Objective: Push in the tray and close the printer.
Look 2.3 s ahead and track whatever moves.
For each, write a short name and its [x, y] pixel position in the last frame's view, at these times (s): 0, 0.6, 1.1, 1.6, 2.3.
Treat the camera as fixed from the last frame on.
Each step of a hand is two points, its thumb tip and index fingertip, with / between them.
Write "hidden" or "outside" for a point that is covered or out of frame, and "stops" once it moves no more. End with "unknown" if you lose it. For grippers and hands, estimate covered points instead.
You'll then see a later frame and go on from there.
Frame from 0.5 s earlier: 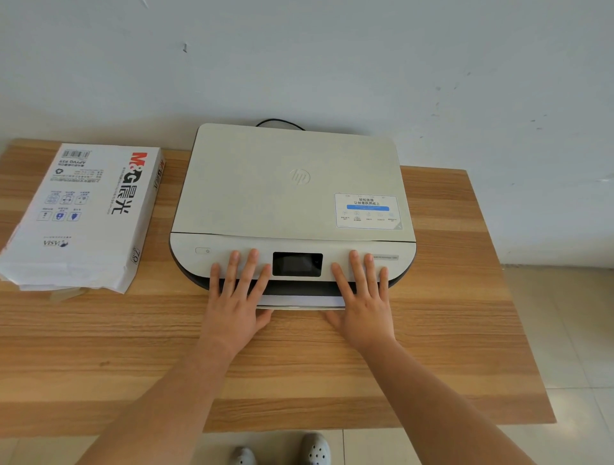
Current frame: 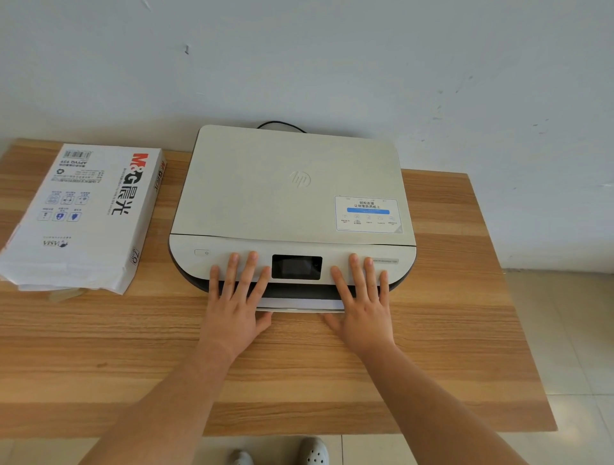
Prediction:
left hand: [268, 317]/[263, 266] [268, 309]/[265, 265] [269, 304]/[265, 264] [268, 306]/[263, 266] [291, 310]/[271, 267]
right hand: [324, 313]/[338, 266] [325, 305]/[338, 264] [326, 302]/[338, 265] [325, 305]/[338, 266] [322, 327]/[338, 272]

